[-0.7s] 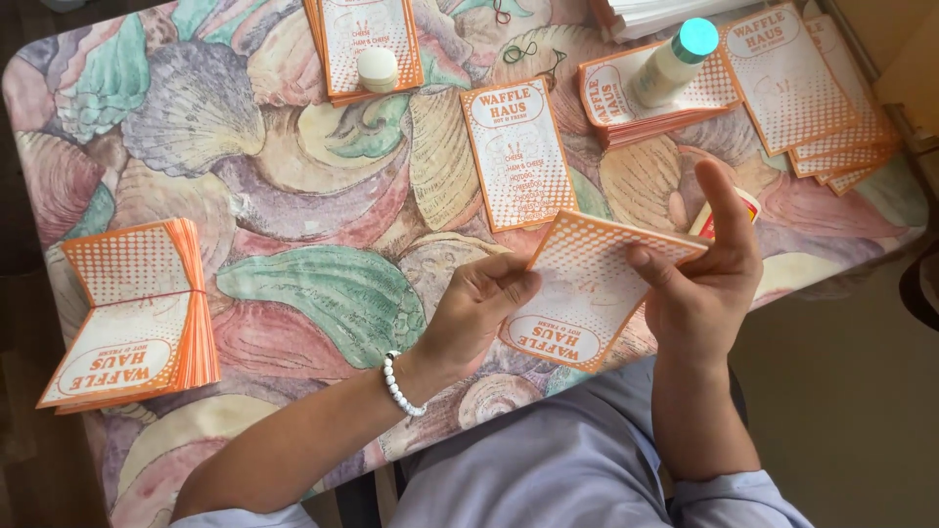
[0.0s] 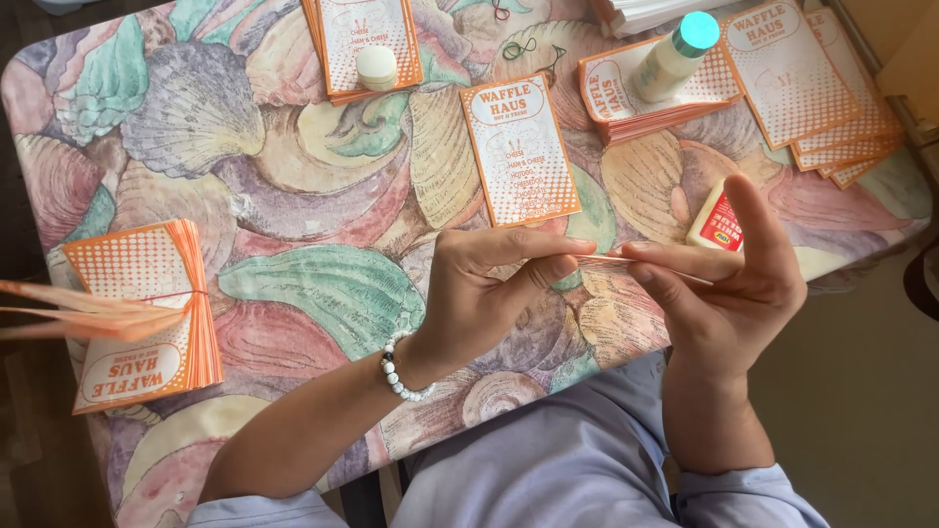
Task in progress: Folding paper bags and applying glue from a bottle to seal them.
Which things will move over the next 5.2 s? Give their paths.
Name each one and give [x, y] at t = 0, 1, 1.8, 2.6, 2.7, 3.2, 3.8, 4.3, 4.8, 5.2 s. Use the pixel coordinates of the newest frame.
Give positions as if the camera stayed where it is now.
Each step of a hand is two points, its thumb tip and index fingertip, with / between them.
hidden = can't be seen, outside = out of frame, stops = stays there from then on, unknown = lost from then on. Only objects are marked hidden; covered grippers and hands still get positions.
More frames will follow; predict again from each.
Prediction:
orange and white Waffle Haus paper bag: [613, 261] [600, 274] [619, 271] [625, 259] [623, 260] [567, 248] [606, 253] [575, 282] [679, 190] [818, 81]
left hand: [574, 262]/[585, 247] [559, 274]/[568, 219] [545, 237]/[548, 225] [543, 235]/[548, 228] [540, 234]/[544, 227] [525, 231]/[536, 227] [504, 209]/[515, 209] [557, 284]/[566, 275] [528, 181]/[544, 172] [575, 225]/[558, 154]
right hand: [637, 267]/[741, 183] [663, 273]/[753, 181] [717, 257]/[815, 191] [721, 258]/[826, 192] [712, 255]/[804, 182] [581, 236]/[590, 238] [739, 268]/[750, 260] [567, 296]/[596, 290] [676, 300]/[667, 251] [822, 92]/[879, 25]

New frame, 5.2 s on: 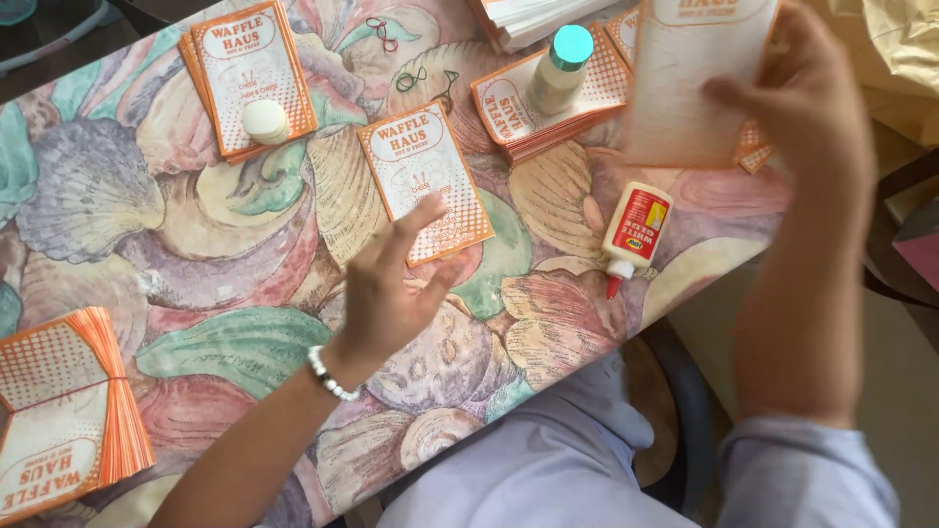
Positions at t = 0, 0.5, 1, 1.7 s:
Waffle Haus paper bag with flavor list: [425, 182] [425, 182] [453, 199] [461, 224]
left hand: [468, 261]/[438, 193] [443, 262]/[447, 246] [461, 274]/[468, 253] [417, 261]/[464, 233]
right hand: [705, 87]/[746, 13] [587, 170]/[611, 125] [510, 251]/[510, 211] [509, 272]/[513, 245]

